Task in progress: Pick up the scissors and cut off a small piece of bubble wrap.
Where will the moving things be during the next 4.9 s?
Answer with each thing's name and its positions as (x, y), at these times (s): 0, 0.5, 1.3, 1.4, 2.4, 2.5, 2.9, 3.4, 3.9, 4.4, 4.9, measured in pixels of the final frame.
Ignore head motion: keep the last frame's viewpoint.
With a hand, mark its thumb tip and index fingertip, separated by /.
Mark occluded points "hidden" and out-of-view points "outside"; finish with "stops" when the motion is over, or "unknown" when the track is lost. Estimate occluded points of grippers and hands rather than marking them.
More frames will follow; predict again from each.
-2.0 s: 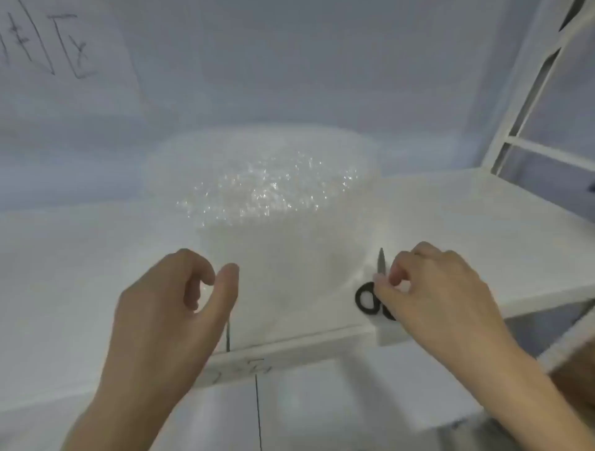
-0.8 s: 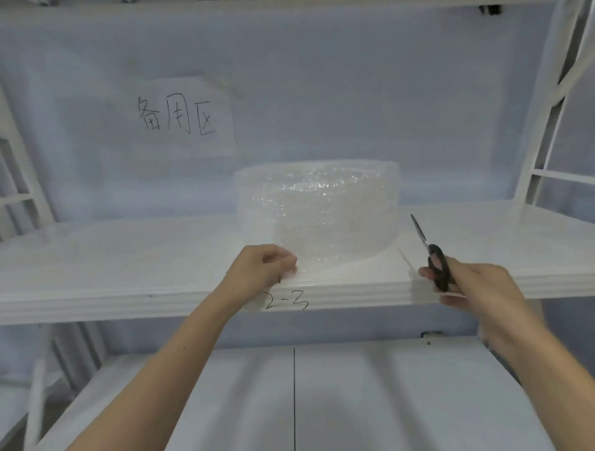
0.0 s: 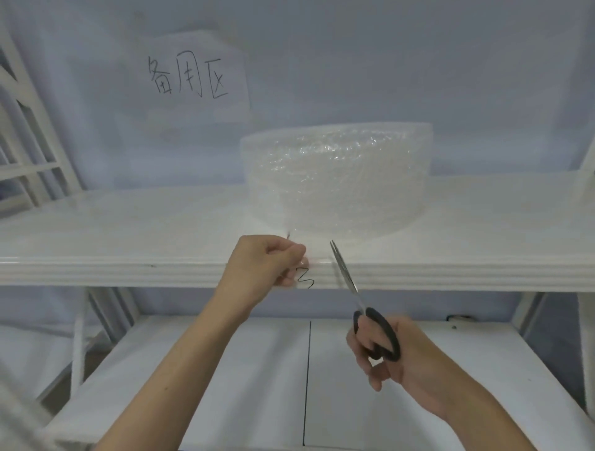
black-handled scissors: (363, 310) (338, 305) (332, 285) (332, 281) (329, 281) (330, 281) (320, 263) (319, 258) (318, 263) (320, 258) (315, 239)
left hand: (298, 249)/(302, 259) (302, 246)/(304, 253) (306, 256)/(308, 262) (310, 260)/(312, 266) (300, 224)/(303, 235) (301, 225)/(303, 237) (305, 227)/(308, 242) (306, 228)/(310, 239) (294, 217)/(301, 226) (302, 220)/(307, 228) (308, 229)/(311, 239)
right hand: (351, 330)/(372, 356) (335, 311)/(347, 347) (326, 297)/(346, 320) (325, 289)/(345, 318) (318, 287)/(337, 323) (320, 288)/(337, 323) (309, 269)/(326, 303) (307, 263)/(323, 297) (309, 269)/(324, 302) (312, 264)/(325, 300) (301, 244)/(318, 282)

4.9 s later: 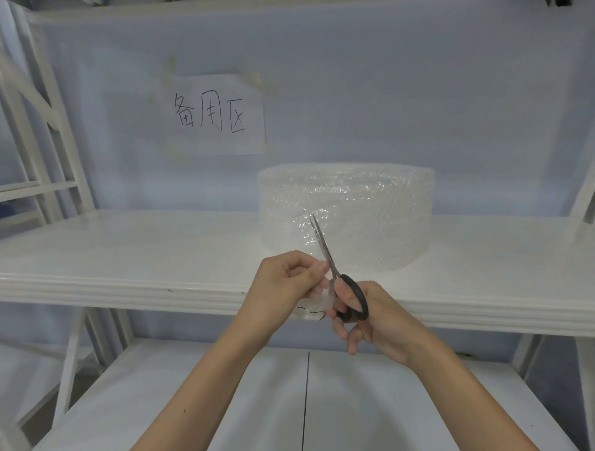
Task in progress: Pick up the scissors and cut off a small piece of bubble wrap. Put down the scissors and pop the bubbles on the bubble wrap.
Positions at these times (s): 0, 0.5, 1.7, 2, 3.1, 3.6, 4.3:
black-handled scissors: (337, 276) (332, 263) (371, 229) (441, 229) (419, 267) stops
small piece of bubble wrap: hidden (313, 302) (260, 262) (270, 268) (235, 263) (229, 262) (226, 267)
left hand: (325, 264)/(327, 274) (321, 270)/(320, 281) (259, 236)/(262, 238) (268, 243)/(271, 246) (228, 240)/(230, 231) (218, 245)/(229, 233) (222, 244)/(228, 236)
right hand: (323, 280)/(336, 316) (317, 263)/(333, 301) (355, 251)/(345, 259) (430, 227)/(426, 262) (233, 251)/(234, 253) (233, 247)/(229, 250) (229, 250)/(226, 255)

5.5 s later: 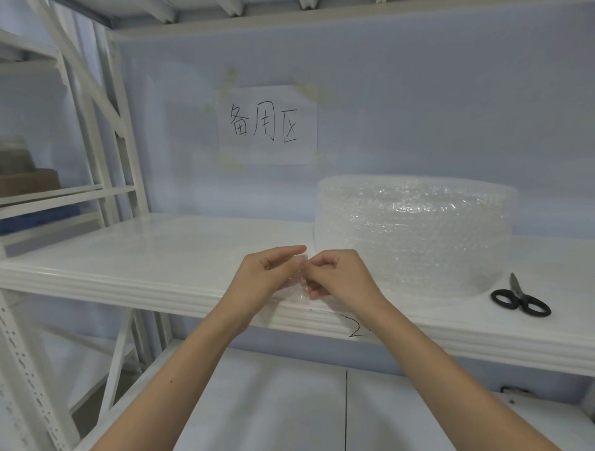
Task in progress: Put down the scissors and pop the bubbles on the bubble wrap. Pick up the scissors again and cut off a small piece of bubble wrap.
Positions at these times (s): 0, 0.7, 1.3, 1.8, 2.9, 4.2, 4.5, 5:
black-handled scissors: (519, 299) (519, 299) (519, 299) (519, 299) (519, 299) (519, 299) (528, 298) (590, 323)
small piece of bubble wrap: (299, 282) (299, 281) (301, 268) (303, 267) (265, 265) hidden (247, 265) (247, 265)
left hand: (300, 257)/(307, 247) (302, 261)/(294, 250) (302, 264)/(294, 263) (302, 267)/(295, 266) (256, 262)/(252, 264) (372, 267)/(369, 268) (410, 277)/(404, 282) (423, 294)/(430, 300)
right hand: (302, 266)/(300, 275) (302, 266)/(305, 265) (308, 261)/(307, 264) (309, 261)/(309, 263) (275, 246)/(274, 248) (513, 285)/(529, 306) (504, 296)/(530, 304) (557, 319)/(585, 321)

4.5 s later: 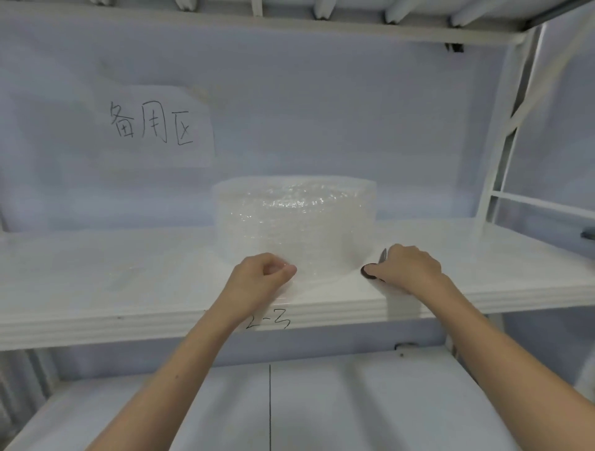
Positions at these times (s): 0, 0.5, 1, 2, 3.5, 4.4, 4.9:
black-handled scissors: (376, 267) (409, 278) (407, 302) (341, 336) (323, 304) (319, 288) (322, 293)
left hand: (294, 265)/(291, 270) (303, 277)/(309, 281) (293, 283)/(296, 285) (301, 280)/(298, 286) (293, 255)/(296, 276) (295, 265)/(298, 289) (286, 251)/(292, 270)
right hand: (368, 269)/(386, 272) (400, 280)/(415, 278) (411, 332)/(383, 329) (324, 333)/(332, 369) (303, 309)/(319, 331) (302, 290)/(317, 319) (302, 296)/(317, 323)

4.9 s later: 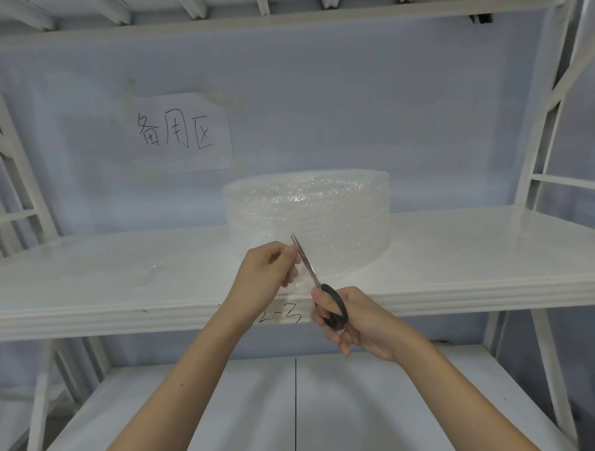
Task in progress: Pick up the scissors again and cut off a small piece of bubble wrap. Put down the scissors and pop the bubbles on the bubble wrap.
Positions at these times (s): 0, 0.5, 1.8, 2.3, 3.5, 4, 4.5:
black-handled scissors: (320, 287) (323, 296) (302, 251) (301, 247) (358, 222) (390, 265) (387, 266)
small piece of bubble wrap: hidden hidden (288, 268) (286, 266) (289, 301) (278, 290) (253, 261)
left hand: (293, 246)/(299, 265) (291, 243)/(298, 265) (296, 260)/(301, 282) (290, 253)/(290, 280) (287, 272)/(301, 281) (284, 258)/(275, 262) (252, 247)/(253, 249)
right hand: (306, 291)/(323, 318) (310, 302)/(325, 328) (286, 251)/(292, 285) (285, 243)/(301, 284) (338, 227)/(331, 240) (404, 252)/(416, 269) (252, 257)/(254, 258)

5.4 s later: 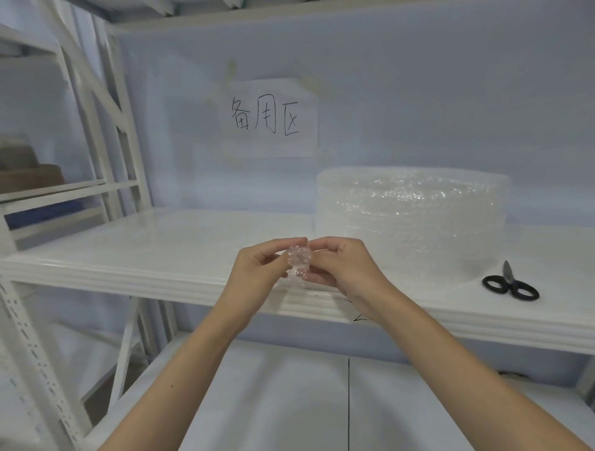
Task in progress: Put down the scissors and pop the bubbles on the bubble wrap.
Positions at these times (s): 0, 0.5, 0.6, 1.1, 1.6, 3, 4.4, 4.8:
small piece of bubble wrap: (297, 264) (302, 268) (303, 267) (308, 267) (311, 268) (294, 257) (309, 258) (308, 257)
left hand: (299, 250)/(308, 238) (297, 253)/(306, 237) (298, 254)/(307, 238) (292, 252)/(313, 242) (309, 254)/(311, 238) (294, 254)/(287, 252) (305, 260)/(305, 267) (301, 261)/(299, 254)
right hand: (299, 254)/(297, 253) (301, 255)/(298, 255) (300, 255)/(297, 255) (306, 252)/(300, 252) (309, 252)/(306, 254) (296, 239)/(296, 236) (313, 239)/(314, 241) (314, 238)/(316, 237)

